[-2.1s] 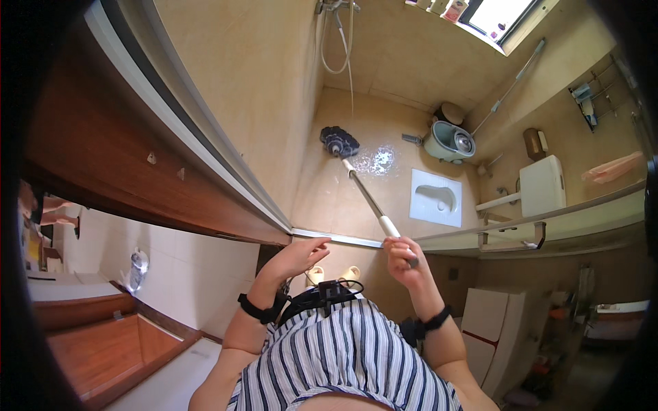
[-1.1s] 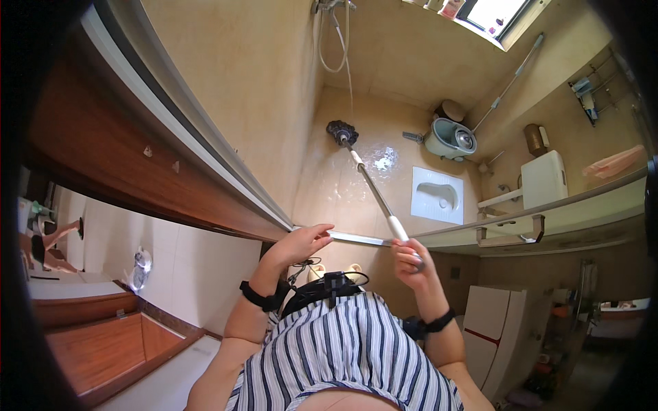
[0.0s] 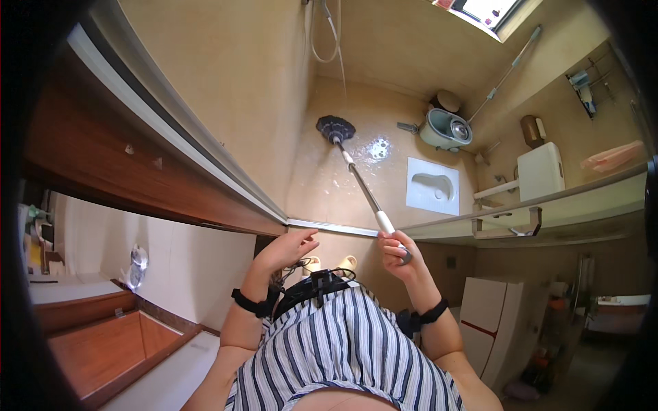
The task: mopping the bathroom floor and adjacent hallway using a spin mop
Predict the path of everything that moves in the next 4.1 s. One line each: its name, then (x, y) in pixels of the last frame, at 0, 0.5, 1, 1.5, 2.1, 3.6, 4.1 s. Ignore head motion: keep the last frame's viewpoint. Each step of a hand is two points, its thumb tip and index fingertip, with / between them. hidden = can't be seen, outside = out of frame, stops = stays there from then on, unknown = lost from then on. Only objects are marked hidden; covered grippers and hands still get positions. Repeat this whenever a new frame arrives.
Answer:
spin mop with dark head and white grip: (355, 173) (346, 171) (340, 171) (346, 160) (335, 162) (377, 148) (362, 158)
left hand: (317, 243)/(316, 231) (311, 238)/(310, 226) (312, 235)/(311, 222) (314, 236)/(312, 224) (306, 235)/(306, 225) (330, 215)/(327, 205) (313, 234)/(311, 223)
right hand: (384, 234)/(385, 236) (364, 250)/(364, 253) (347, 256)/(348, 258) (357, 228)/(359, 230) (350, 217)/(356, 223) (388, 210)/(396, 214) (374, 237)/(377, 242)

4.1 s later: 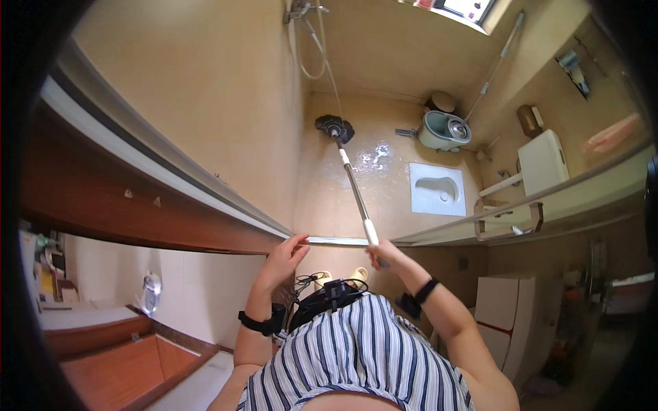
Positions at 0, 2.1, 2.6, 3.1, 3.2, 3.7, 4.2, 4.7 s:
spin mop with dark head and white grip: (350, 174) (336, 166) (347, 175) (359, 180) (355, 182) (363, 162) (357, 143) (347, 138)
left hand: (306, 247)/(305, 236) (297, 248)/(295, 239) (321, 222)/(330, 224) (377, 211)/(376, 215) (369, 213)/(369, 216) (373, 193)/(373, 197) (368, 167)/(366, 171) (362, 166)/(362, 170)
right hand: (366, 247)/(370, 251) (359, 225)/(362, 230) (372, 239)/(367, 245) (386, 260)/(389, 266) (375, 265)/(378, 268) (382, 253)/(391, 243) (376, 211)/(382, 216) (369, 200)/(375, 204)

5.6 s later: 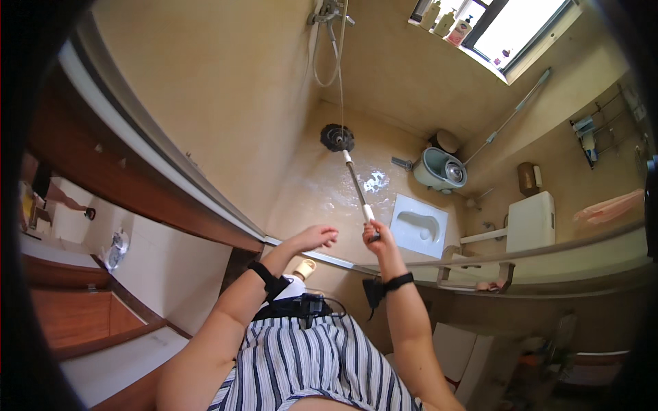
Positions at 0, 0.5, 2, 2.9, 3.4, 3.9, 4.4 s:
spin mop with dark head and white grip: (352, 170) (352, 209) (359, 190) (365, 198) (371, 179) (379, 157) (368, 150)
left hand: (334, 236)/(337, 236) (255, 268)/(260, 264) (302, 244)/(304, 238) (296, 249)/(298, 243) (333, 211)/(335, 210) (350, 193)/(350, 195) (355, 180)/(357, 185)
right hand: (371, 219)/(368, 223) (377, 283)/(373, 290) (373, 252)/(372, 259) (385, 260)/(388, 266) (396, 244)/(390, 241) (394, 229)/(396, 231) (385, 228)/(387, 228)

